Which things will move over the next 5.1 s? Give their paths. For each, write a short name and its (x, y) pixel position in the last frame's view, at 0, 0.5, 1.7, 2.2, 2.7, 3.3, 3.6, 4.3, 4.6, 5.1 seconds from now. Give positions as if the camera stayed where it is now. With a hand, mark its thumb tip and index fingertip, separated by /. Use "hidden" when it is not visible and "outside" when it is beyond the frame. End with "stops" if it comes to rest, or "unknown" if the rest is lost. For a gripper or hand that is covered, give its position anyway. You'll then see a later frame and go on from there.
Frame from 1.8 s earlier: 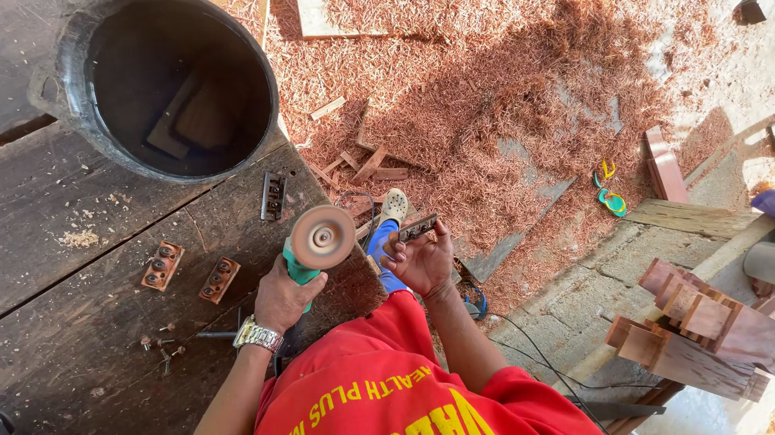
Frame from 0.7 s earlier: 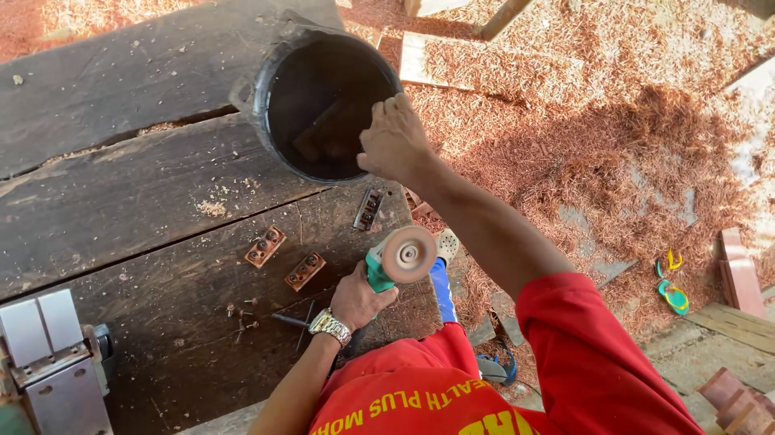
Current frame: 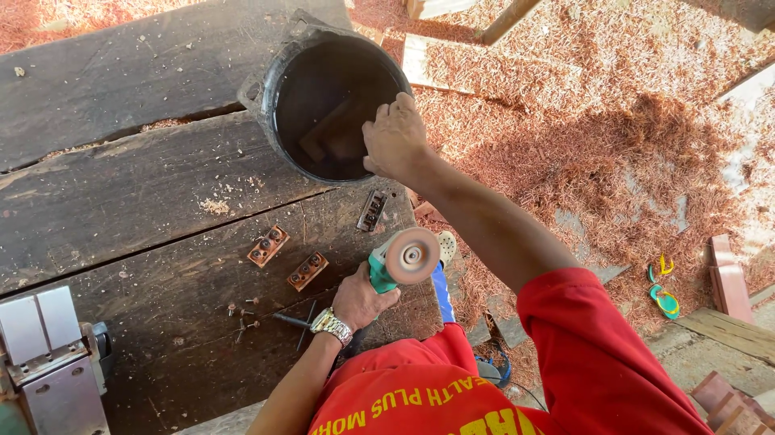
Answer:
metal planer blade in holder: hidden (433, 83) (456, 268) (433, 274) (429, 273) (428, 273) (428, 273) (429, 272) stops
right hand: (367, 160)/(387, 140) (447, 78)/(416, 98) (452, 296)/(464, 251) (422, 301)/(451, 256) (416, 303)/(446, 259) (414, 303)/(445, 258) (415, 303)/(445, 259) (416, 302)/(445, 257) (417, 300)/(446, 256) (421, 295)/(448, 255)

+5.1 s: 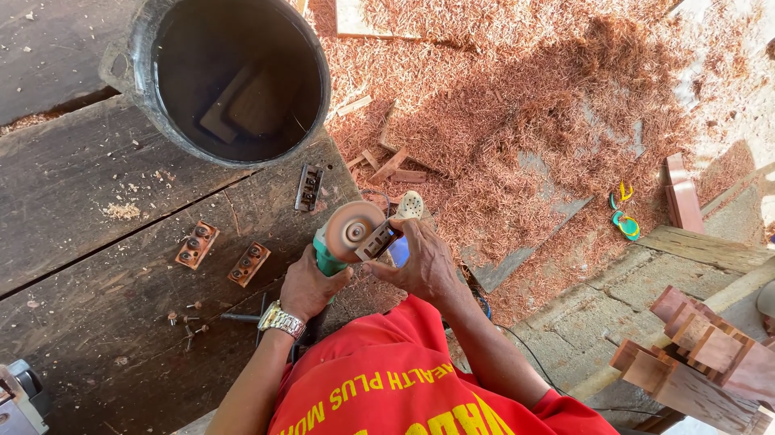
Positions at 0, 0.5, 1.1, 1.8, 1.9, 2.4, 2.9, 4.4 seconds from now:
metal planer blade in holder: (378, 240) (380, 237) (385, 233) (390, 228) (390, 228) (394, 222) (398, 218) (370, 245)
right hand: (367, 270)/(392, 223) (370, 266)/(398, 221) (374, 262)/(403, 217) (378, 254)/(410, 213) (378, 253)/(410, 212) (383, 247)/(413, 211) (386, 243)/(417, 211) (361, 278)/(388, 226)

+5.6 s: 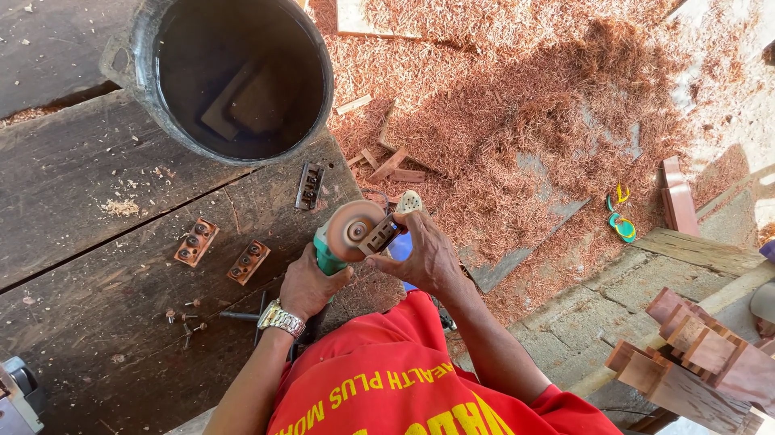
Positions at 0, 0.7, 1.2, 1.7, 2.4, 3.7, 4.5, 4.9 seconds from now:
metal planer blade in holder: (379, 236) (384, 231) (387, 226) (391, 223) (397, 218) (451, 224) stops
right hand: (370, 264)/(397, 219) (375, 259)/(404, 214) (378, 253)/(406, 210) (380, 249)/(409, 208) (385, 244)/(417, 209) (476, 222)/(444, 229) (471, 222)/(440, 222) (470, 218)/(445, 211)

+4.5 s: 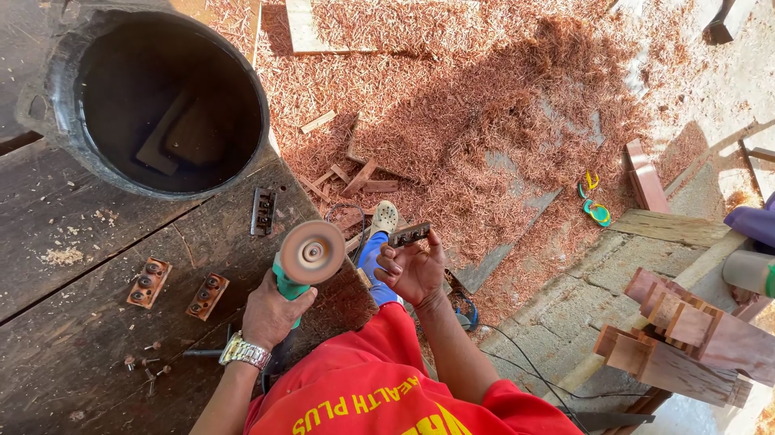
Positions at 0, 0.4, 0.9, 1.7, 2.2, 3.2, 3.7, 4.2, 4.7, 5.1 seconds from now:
metal planer blade in holder: (409, 234) (407, 229) (403, 228) (350, 259) (335, 264) (334, 262) (337, 258) (341, 252) (350, 243) (356, 238)
right hand: (432, 228)/(399, 232) (430, 224)/(402, 220) (427, 221)/(391, 217) (344, 291)/(363, 240) (325, 293)/(353, 246) (324, 294)/(352, 245) (326, 288)/(353, 241) (329, 281)/(359, 236) (338, 270)/(369, 232) (345, 263)/(373, 232)

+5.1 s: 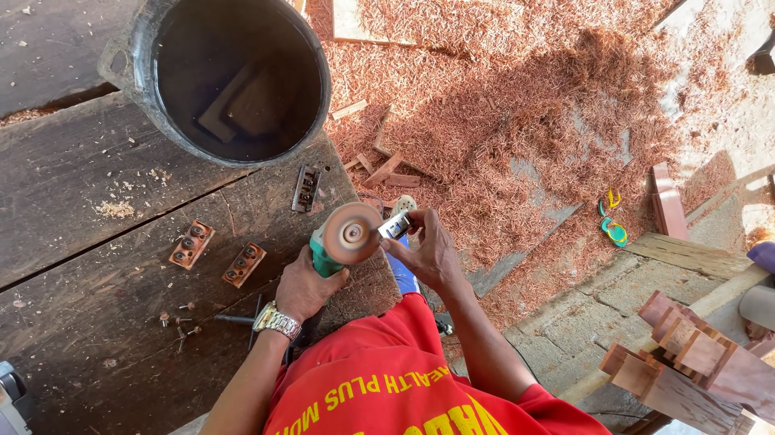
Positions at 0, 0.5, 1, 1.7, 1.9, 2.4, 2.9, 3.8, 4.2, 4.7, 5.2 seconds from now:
metal planer blade in holder: (395, 225) (380, 245) (379, 245) (380, 243) (380, 242) (383, 240) (384, 237) (388, 231) (394, 228) (376, 249) (377, 248)
right hand: (383, 247)/(410, 221) (373, 276)/(391, 229) (371, 275)/(391, 229) (371, 273)/(391, 229) (373, 272)/(392, 228) (373, 267)/(392, 227) (375, 262)/(395, 223) (378, 254)/(401, 221) (384, 250)/(407, 221) (369, 283)/(390, 231) (371, 280)/(391, 230)

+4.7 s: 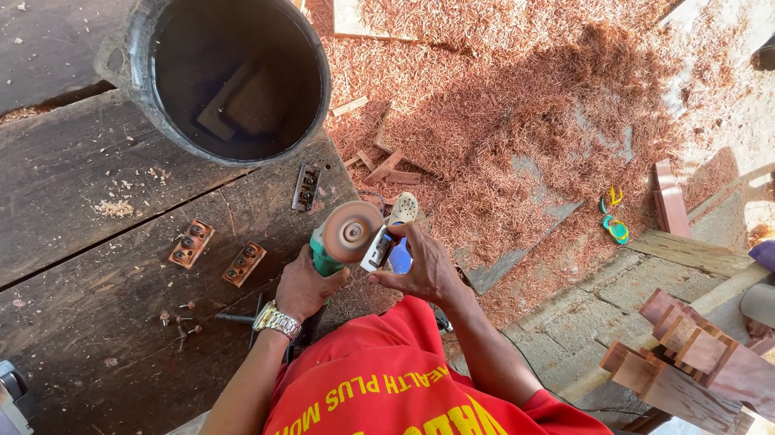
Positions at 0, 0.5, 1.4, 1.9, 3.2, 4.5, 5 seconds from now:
metal planer blade in holder: (378, 249) (379, 248) (382, 242) (385, 237) (397, 222) (448, 228) (447, 228)
right hand: (371, 283)/(392, 231) (373, 280)/(394, 230) (375, 272)/(395, 227) (376, 265)/(398, 222) (384, 246)/(413, 216) (474, 227)/(438, 227) (471, 225)/(438, 218)

